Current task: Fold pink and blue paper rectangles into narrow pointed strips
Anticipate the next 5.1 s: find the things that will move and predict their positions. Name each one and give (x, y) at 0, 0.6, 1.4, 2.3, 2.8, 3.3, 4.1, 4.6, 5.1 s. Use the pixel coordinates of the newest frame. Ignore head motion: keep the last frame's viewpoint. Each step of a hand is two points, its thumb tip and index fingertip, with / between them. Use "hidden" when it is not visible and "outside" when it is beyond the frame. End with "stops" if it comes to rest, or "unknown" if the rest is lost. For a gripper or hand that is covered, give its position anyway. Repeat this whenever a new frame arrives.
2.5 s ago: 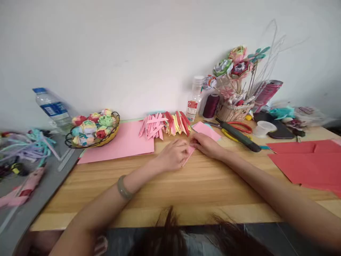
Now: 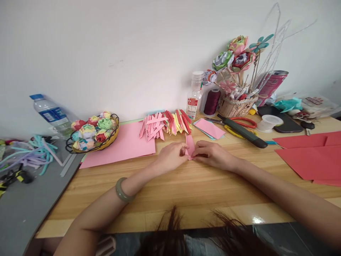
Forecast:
small pink paper rectangle: (190, 146) (189, 147) (189, 148) (200, 163) stops
left hand: (188, 156)/(189, 151) (186, 156)/(189, 155) (188, 157)/(188, 152) (189, 156)/(188, 158) (189, 155)/(188, 153) (188, 155)/(187, 153) (188, 155)/(188, 152) stops
right hand: (194, 159)/(191, 160) (192, 156)/(192, 157) (193, 154)/(192, 155) (195, 153)/(192, 155) (195, 148)/(194, 149) (195, 152)/(194, 153) (196, 153)/(195, 155) (201, 153)/(194, 156) (205, 151)/(196, 157)

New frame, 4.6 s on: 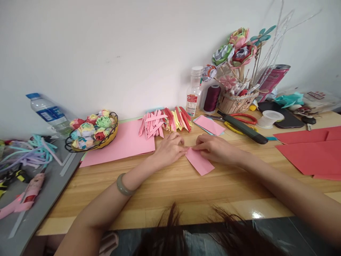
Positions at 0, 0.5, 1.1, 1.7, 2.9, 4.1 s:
small pink paper rectangle: (199, 161) (198, 161) (194, 145) (192, 146) (192, 145) (192, 160)
left hand: (188, 153)/(189, 150) (187, 153)/(189, 149) (189, 150)/(191, 150) (188, 156)/(187, 158) (187, 158)/(192, 157) (191, 154)/(187, 153)

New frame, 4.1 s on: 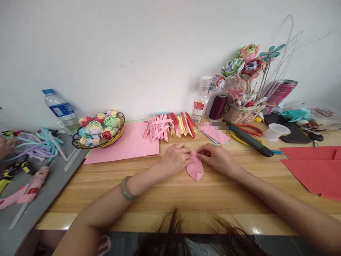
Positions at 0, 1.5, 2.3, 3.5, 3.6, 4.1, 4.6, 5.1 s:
small pink paper rectangle: (195, 167) (198, 165) (198, 166) (198, 166) (198, 166) (195, 149) stops
left hand: (194, 161)/(190, 159) (191, 155)/(193, 157) (192, 156)/(195, 156) (190, 156)/(193, 156) (190, 156)/(192, 157) (191, 159)/(188, 157) (189, 155)/(185, 158) (186, 156)/(186, 156)
right hand: (199, 154)/(198, 154) (199, 153)/(196, 153) (199, 154)/(195, 154) (204, 157)/(197, 160) (209, 158)/(199, 161) (212, 160)/(208, 156) (207, 156)/(202, 152) (205, 154)/(201, 152)

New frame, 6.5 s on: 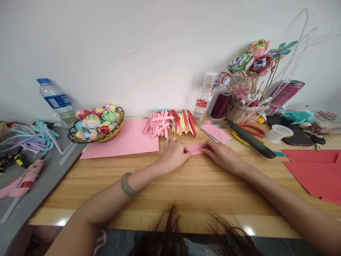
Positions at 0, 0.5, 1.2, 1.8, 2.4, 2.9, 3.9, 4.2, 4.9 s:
small pink paper rectangle: (195, 149) (195, 151) (195, 151) (193, 152) (198, 152) (190, 156) stops
left hand: (189, 151)/(188, 154) (188, 154)/(186, 157) (188, 153)/(185, 157) (187, 152)/(192, 152) (189, 157)/(186, 157) (184, 154)/(184, 152) (184, 154)/(190, 153) (185, 155)/(186, 154) (185, 163)/(184, 159)
right hand: (203, 149)/(204, 150) (204, 153)/(209, 157) (204, 151)/(208, 155) (206, 153)/(199, 154) (215, 155)/(205, 158) (205, 175)/(188, 175) (203, 157)/(197, 155) (204, 158)/(198, 156) (204, 156)/(200, 156)

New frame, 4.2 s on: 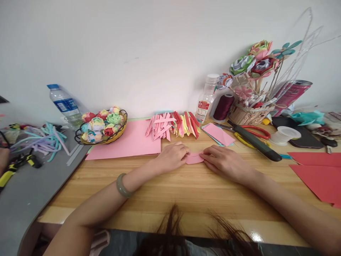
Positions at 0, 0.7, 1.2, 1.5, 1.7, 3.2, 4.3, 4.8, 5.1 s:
left hand: (187, 157)/(189, 156) (187, 165)/(186, 161) (186, 159)/(187, 161) (185, 158)/(186, 160) (186, 157)/(185, 161) (195, 175)/(196, 158) (191, 178)/(198, 166) (187, 176)/(197, 166) (187, 176)/(196, 166)
right hand: (206, 160)/(201, 159) (206, 159)/(203, 159) (204, 156)/(203, 159) (202, 156)/(204, 158) (203, 156)/(204, 159) (202, 175)/(194, 154) (199, 160)/(193, 151) (200, 153)/(199, 152) (199, 151)/(201, 154)

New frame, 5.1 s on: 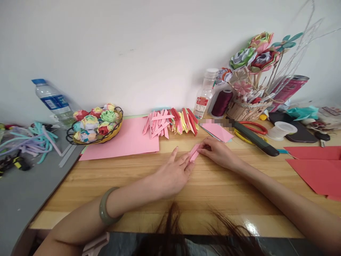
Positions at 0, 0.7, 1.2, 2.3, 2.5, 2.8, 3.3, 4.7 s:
left hand: (186, 174)/(195, 164) (185, 174)/(194, 164) (183, 174)/(192, 164) (186, 175)/(194, 162) (185, 174)/(194, 162) (184, 165)/(185, 159) (188, 158)/(184, 159) (187, 156)/(184, 153)
right hand: (198, 148)/(200, 151) (198, 148)/(201, 150) (198, 149)/(200, 150) (198, 172)/(187, 153) (198, 171)/(188, 152) (196, 164)/(189, 150) (196, 159)/(193, 160) (195, 154)/(198, 156)

